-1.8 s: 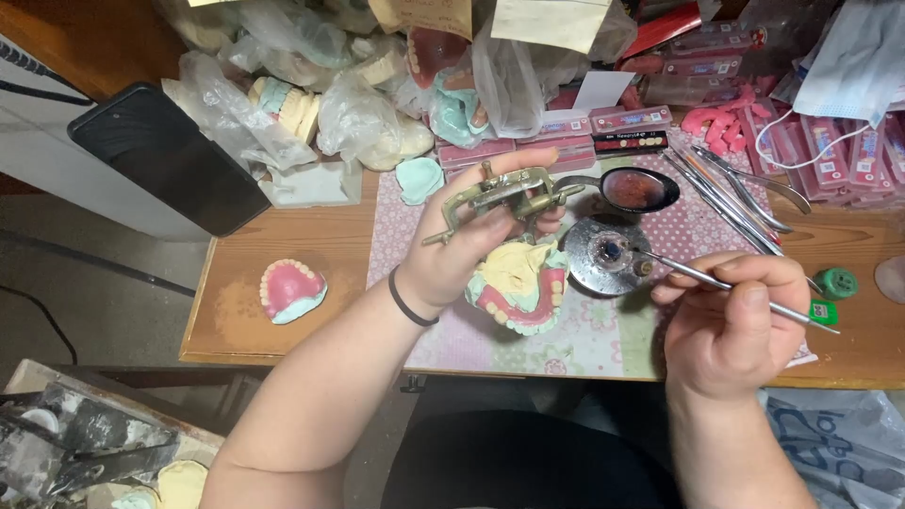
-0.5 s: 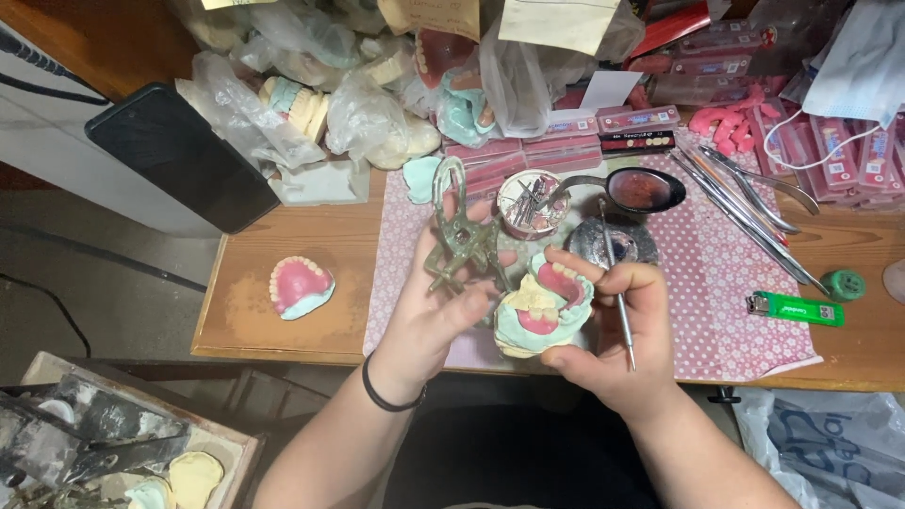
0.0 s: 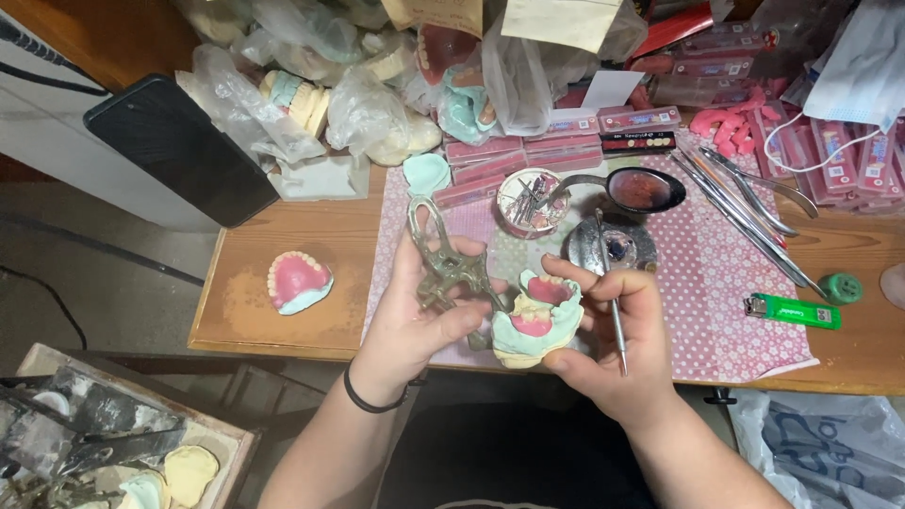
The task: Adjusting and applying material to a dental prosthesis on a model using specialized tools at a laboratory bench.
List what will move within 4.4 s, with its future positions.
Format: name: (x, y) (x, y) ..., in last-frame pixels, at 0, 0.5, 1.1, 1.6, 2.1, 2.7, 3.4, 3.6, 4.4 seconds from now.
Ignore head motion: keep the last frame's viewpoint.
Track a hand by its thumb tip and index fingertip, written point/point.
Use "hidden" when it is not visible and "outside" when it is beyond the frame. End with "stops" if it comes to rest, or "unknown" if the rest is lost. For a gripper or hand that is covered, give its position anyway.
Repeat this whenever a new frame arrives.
metal articulator with denture model: (501, 301) (502, 297) (500, 295) (497, 296) (497, 291) (494, 271) (523, 267) (529, 267) (519, 273)
metal wax spatula: (614, 300) (707, 324) (577, 322) (572, 318) (629, 304) (704, 285) (710, 296) stops
plastic torch bottle with pink liquid: (894, 286) (894, 286) (894, 286) (894, 286) (894, 286) (894, 286) (894, 286) outside (597, 341)
left hand: (478, 306)/(450, 222) (494, 311)/(420, 199) (493, 303)/(440, 199) (494, 301)/(443, 198) (498, 304)/(423, 196) (504, 317)/(406, 196) (530, 324)/(432, 205) (536, 328)/(434, 213) (535, 339)/(424, 236)
right hand: (554, 360)/(596, 302) (690, 314)/(676, 267) (522, 382)/(564, 325) (526, 359)/(564, 321) (579, 366)/(613, 301) (712, 298)/(706, 288) outside outside (582, 382)/(630, 312)

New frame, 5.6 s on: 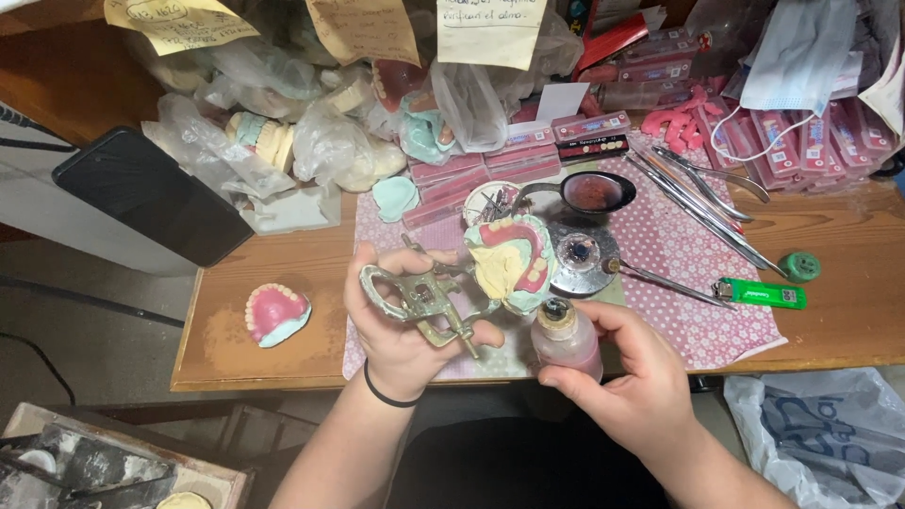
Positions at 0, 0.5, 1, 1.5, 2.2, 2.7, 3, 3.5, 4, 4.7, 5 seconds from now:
metal articulator with denture model: (464, 283) (465, 283) (462, 282) (464, 283) (464, 281) (468, 278) (479, 278) (474, 290) (474, 300) (468, 291) (468, 291)
plastic torch bottle with pink liquid: (566, 339) (565, 337) (570, 339) (562, 337) (576, 335) (574, 338) (660, 327) outside (806, 277) stops
left hand: (491, 343)/(365, 257) (490, 344)/(360, 255) (483, 343)/(355, 249) (488, 343)/(359, 253) (482, 344)/(355, 247) (486, 344)/(358, 247) (492, 337)/(399, 232) (482, 335)/(429, 241) (473, 333)/(432, 244) (486, 367)/(478, 335) (492, 343)/(487, 320)
right hand: (545, 374)/(576, 309) (545, 375)/(576, 306) (550, 372)/(577, 308) (543, 376)/(576, 305) (557, 370)/(587, 306) (553, 377)/(582, 308) (624, 364)/(663, 296) (872, 261)/outside (838, 301)/(852, 276) (513, 339)/(505, 307) (511, 333)/(501, 312)

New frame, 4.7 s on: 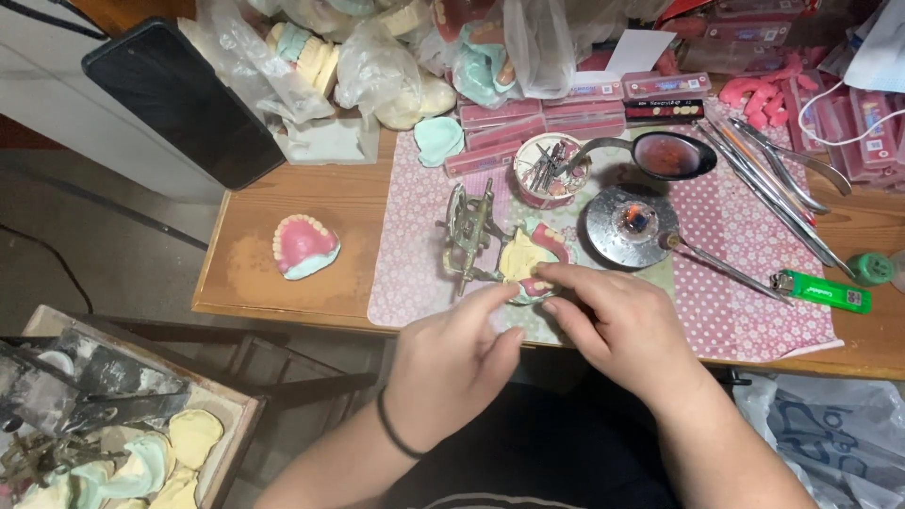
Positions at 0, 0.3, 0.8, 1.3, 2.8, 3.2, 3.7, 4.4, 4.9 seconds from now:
left hand: (518, 330)/(516, 296) (525, 307)/(523, 282) (523, 303)/(524, 289) (525, 308)/(526, 286) (524, 307)/(522, 284) (527, 311)/(527, 279) (532, 312)/(528, 279) (509, 323)/(500, 301) (475, 270)/(424, 226)
right hand: (548, 306)/(544, 272) (547, 299)/(539, 276) (544, 298)/(538, 280) (544, 299)/(539, 280) (556, 323)/(533, 297) (565, 323)/(541, 296) (568, 325)/(550, 300) (610, 315)/(640, 324) (626, 302)/(639, 311)

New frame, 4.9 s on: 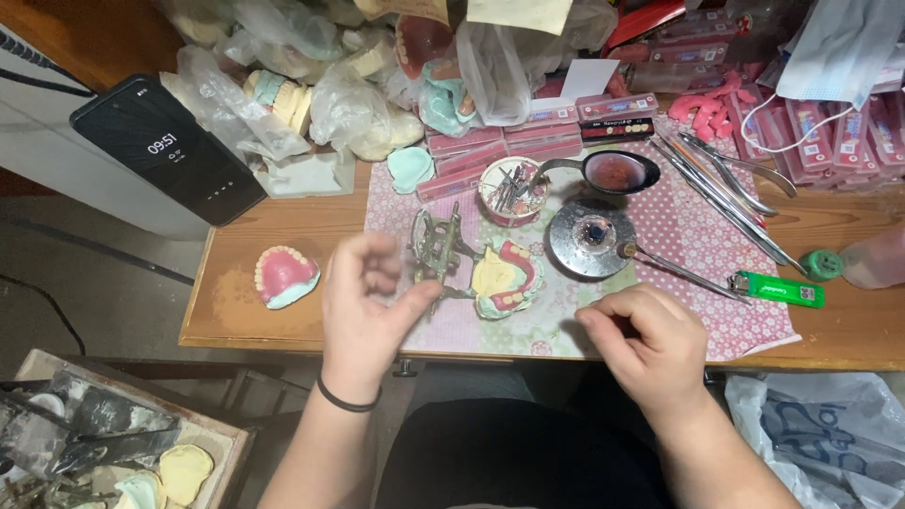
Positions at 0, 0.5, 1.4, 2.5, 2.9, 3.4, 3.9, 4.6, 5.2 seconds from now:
metal articulator with denture model: (475, 269) (474, 267) (495, 274) (485, 272) (483, 275) (490, 279) stops
metal wax spatula: (687, 274) (680, 271) (664, 257) (642, 307) (665, 287) (701, 256) (700, 238) (687, 242) (731, 226)
left hand: (439, 284)/(389, 247) (454, 270)/(456, 205) (451, 223)/(445, 226) (443, 229)/(439, 231) (434, 221)/(437, 228) (432, 217)/(443, 225) (446, 212)/(456, 219) (443, 220)/(454, 227) (445, 222)/(446, 236)
right hand: (583, 306)/(596, 313) (701, 277)/(701, 281) (639, 262)/(663, 245) (671, 346)/(666, 330) (697, 326)/(686, 309) (670, 242)/(647, 224) (681, 233)/(675, 222) (684, 232)/(666, 225) (725, 209)/(702, 213)

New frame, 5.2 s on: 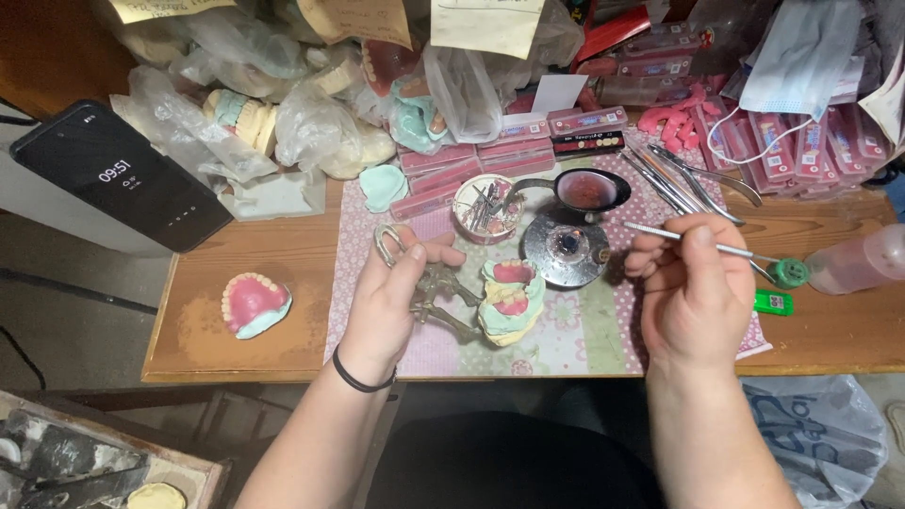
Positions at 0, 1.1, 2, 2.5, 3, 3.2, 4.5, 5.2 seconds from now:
metal articulator with denture model: (474, 296) (464, 286) (460, 285) (463, 291) (462, 296) (463, 297) (462, 302) (454, 301)
metal wax spatula: (703, 243) (658, 244) (593, 356) (675, 222) (646, 293) (598, 326) (619, 326) (675, 227)
left hand: (420, 246)/(422, 260) (399, 242)/(442, 252) (399, 246)/(432, 252) (400, 242)/(442, 257) (402, 241)/(437, 258) (402, 242)/(435, 258) (407, 243)/(447, 262) (400, 239)/(428, 256)
right hand: (697, 227)/(675, 230) (676, 231)/(650, 237) (590, 357)/(570, 344) (686, 211)/(665, 212) (655, 282)/(626, 281) (604, 323)/(579, 320) (623, 330)/(607, 318) (689, 212)/(667, 215)

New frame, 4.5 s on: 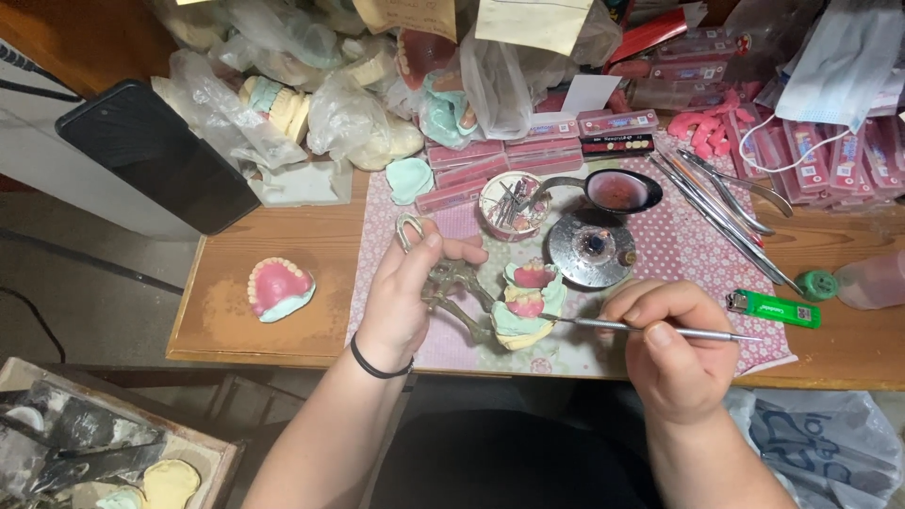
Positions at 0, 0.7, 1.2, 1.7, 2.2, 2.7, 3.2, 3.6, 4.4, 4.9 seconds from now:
metal wax spatula: (651, 328) (711, 232) (696, 300) (615, 380) (657, 370) (717, 241) (635, 363) (623, 385) (618, 380) (738, 293)
left hand: (437, 235)/(474, 257) (430, 231)/(456, 250) (431, 228)/(471, 252) (429, 229)/(456, 246) (429, 228)/(461, 248) (425, 228)/(451, 243) (427, 230)/(464, 250) (424, 228)/(464, 250) (425, 230)/(443, 242) (426, 227)/(441, 238)
right hand: (655, 332)/(638, 320) (726, 217)/(701, 220) (716, 296)/(685, 292) (604, 386)/(592, 359) (649, 360)/(638, 345) (729, 225)/(707, 228) (631, 365)/(613, 344) (607, 385)/(597, 361) (600, 378)/(592, 358) (716, 264)/(697, 266)

